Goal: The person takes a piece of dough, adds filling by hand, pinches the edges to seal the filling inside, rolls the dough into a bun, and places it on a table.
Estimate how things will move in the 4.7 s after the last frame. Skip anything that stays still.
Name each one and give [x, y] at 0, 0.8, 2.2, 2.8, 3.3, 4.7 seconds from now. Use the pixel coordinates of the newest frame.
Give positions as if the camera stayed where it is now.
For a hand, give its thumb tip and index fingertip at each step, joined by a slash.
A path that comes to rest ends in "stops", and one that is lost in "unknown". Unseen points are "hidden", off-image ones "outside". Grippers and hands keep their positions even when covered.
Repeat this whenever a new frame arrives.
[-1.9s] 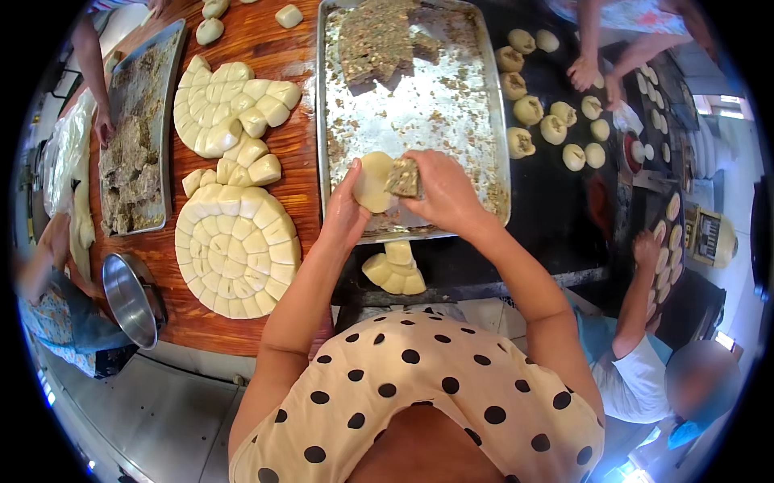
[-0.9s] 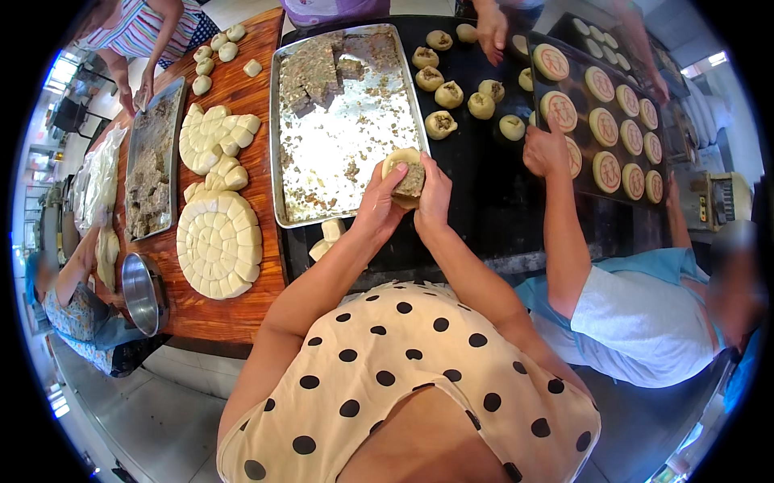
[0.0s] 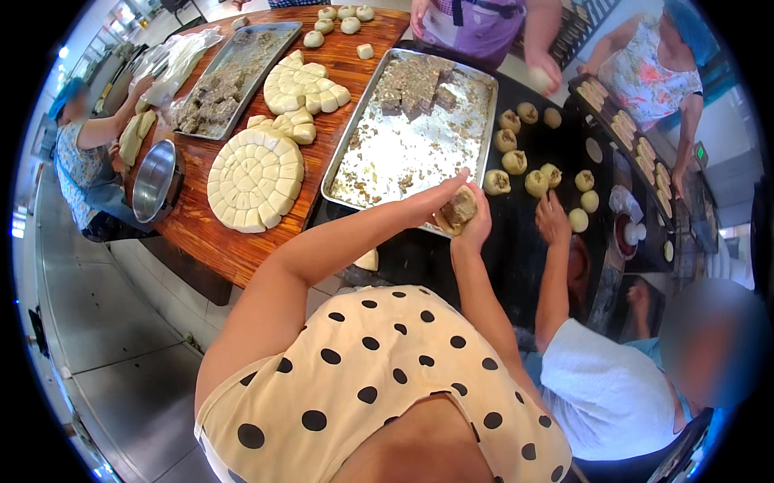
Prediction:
pale dough wrapper / bun: [458, 210] [444, 191] [421, 187] [435, 196] [416, 202] [449, 194]
brown nut filling block: [461, 206] [443, 193] [422, 184] [440, 193] [417, 196] [453, 189]
left hand: [467, 174]/[473, 200] [445, 163]/[459, 169] [415, 151]/[432, 168] [426, 160]/[447, 176] [410, 164]/[427, 178] [445, 152]/[461, 182]
right hand: [483, 189]/[473, 181] [455, 180]/[457, 167] [451, 173]/[441, 159] [471, 184]/[457, 175] [449, 188]/[445, 169] [489, 178]/[458, 168]

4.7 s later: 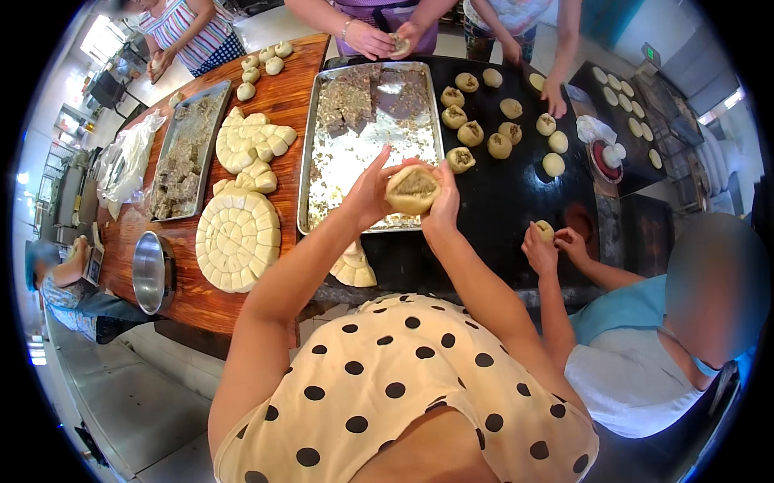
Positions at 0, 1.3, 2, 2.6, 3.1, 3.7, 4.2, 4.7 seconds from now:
pale dough wrapper / bun: [411, 191] [436, 182] [442, 184] [443, 190] [431, 180] [434, 202] [440, 213] [433, 221]
brown nut filling block: [414, 185] [439, 174] [446, 176] [443, 188] [424, 178] [439, 203] [445, 217] hidden
left hand: [392, 154]/[420, 174] [429, 147]/[447, 159] [425, 135]/[439, 142] [435, 160]/[446, 168] [421, 151]/[435, 163] [432, 190]/[441, 180] [445, 196]/[454, 189] [428, 179]/[443, 174]
right hand: [444, 161]/[411, 164] [478, 152]/[432, 151] [486, 153]/[442, 150] [467, 166]/[439, 163] [417, 201]/[452, 148] [407, 216]/[437, 167] [415, 220]/[434, 180] [439, 195]/[438, 163]

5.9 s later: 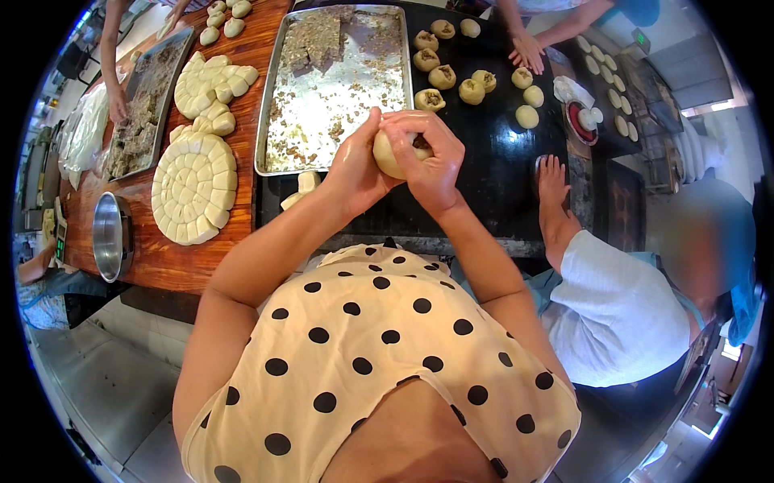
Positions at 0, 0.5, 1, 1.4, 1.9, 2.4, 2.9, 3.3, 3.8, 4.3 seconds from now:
pale dough wrapper / bun: [394, 151] [399, 148] [395, 147] [389, 140] [394, 154] [379, 129] [394, 131] [384, 142] [364, 148] [371, 137]
brown nut filling block: [418, 142] [425, 144] [406, 146] [397, 137] hidden hidden hidden hidden hidden hidden
left hand: [375, 108]/[406, 113] [373, 89]/[420, 98] [386, 94]/[424, 109] [372, 98]/[401, 97] [382, 110]/[419, 113] [380, 89]/[406, 98] [378, 88]/[401, 89] [383, 92]/[407, 111] [359, 116]/[373, 119] [354, 109]/[376, 113]
right hand: [389, 132]/[392, 130] [391, 130]/[405, 117] [362, 147]/[379, 124] [364, 133]/[386, 107] [373, 134]/[379, 129] [391, 115]/[399, 82] [415, 114]/[403, 94] [389, 131]/[384, 113] [379, 129]/[370, 122] [394, 114]/[372, 114]

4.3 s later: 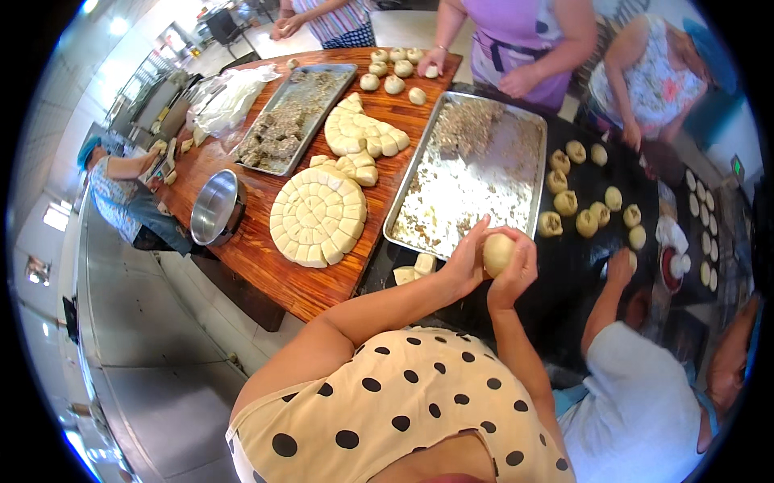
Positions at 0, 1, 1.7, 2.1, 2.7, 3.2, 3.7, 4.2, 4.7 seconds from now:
pale dough wrapper / bun: [498, 254] [498, 253] [496, 254] [487, 270] [472, 268] [478, 281] [452, 294] [476, 297] [583, 272]
left hand: [492, 223]/[508, 233] [492, 232]/[501, 241] [475, 219]/[499, 236] [476, 245]/[485, 249] [475, 243]/[485, 249] [472, 254]/[487, 265] [465, 265]/[477, 274] [486, 256]/[502, 282] [455, 252]/[460, 261]
right hand: [524, 242]/[506, 234] [507, 252]/[496, 243] [495, 240]/[493, 235] [478, 260]/[473, 258] [458, 268]/[469, 251] [478, 267]/[481, 261] [458, 294]/[469, 278] [493, 285]/[499, 277] [607, 263]/[599, 252]

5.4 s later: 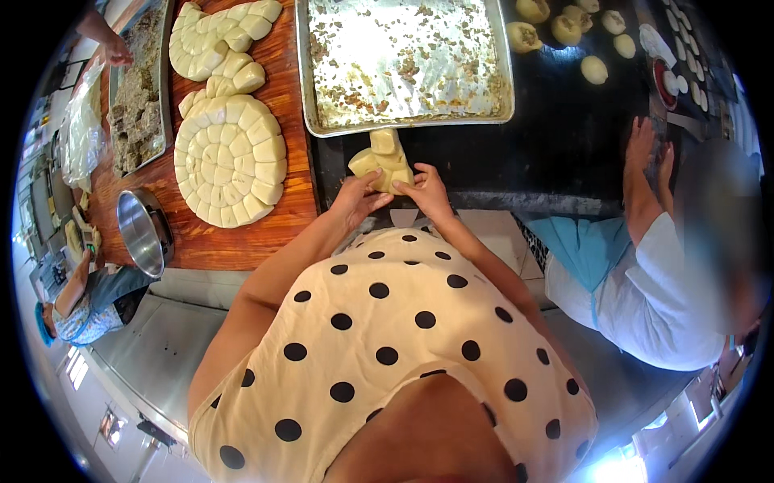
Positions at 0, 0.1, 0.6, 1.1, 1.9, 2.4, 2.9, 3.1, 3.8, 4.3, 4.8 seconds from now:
pale dough piece: [399, 181] [393, 183] [506, 173] [530, 155] [522, 145] [535, 147] [524, 143] [530, 150] [526, 140] [521, 143] [503, 153]
left hand: [379, 170]/[379, 175] [377, 170]/[381, 180] [398, 188]/[402, 195] [498, 158]/[498, 151] [487, 153]/[488, 153] [478, 155]/[481, 156] [494, 154]/[497, 161] [494, 160]/[498, 163] [491, 157]/[492, 157] [473, 150]/[480, 153] [471, 111]/[481, 119]
right hand: [395, 184]/[412, 170] [395, 180]/[401, 189] [511, 160]/[515, 162] [535, 128]/[546, 128] [517, 104]/[541, 95] [498, 114]/[528, 98] [518, 129]/[547, 124] [510, 105]/[539, 97] [521, 115]/[551, 111] [531, 137]/[543, 135] [504, 169]/[512, 158]

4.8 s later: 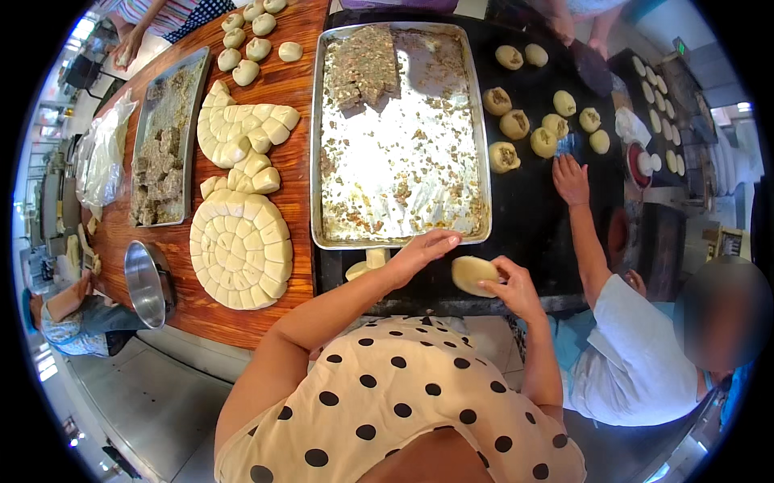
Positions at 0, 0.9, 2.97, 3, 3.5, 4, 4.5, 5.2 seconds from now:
pale dough piece: [475, 275] [310, 253] [421, 246] [423, 242] [459, 226] [454, 223] [456, 232] [454, 224]
brown nut filling block: hidden [362, 105] [416, 244] [419, 240] [461, 227] [454, 223] [458, 229] [452, 227]
left hand: [451, 238]/[461, 241] [306, 248]/[315, 239] [415, 218]/[423, 218] [414, 215]/[423, 214] [459, 211]/[460, 204] [452, 187]/[464, 202] [462, 189]/[467, 212] [451, 196]/[462, 203]
right hand: [479, 284]/[488, 274] [346, 109]/[377, 99] [455, 230]/[445, 203] [467, 221]/[446, 201] [487, 211]/[467, 200] [484, 191]/[449, 190] [472, 203]/[460, 198] [476, 212]/[467, 194]

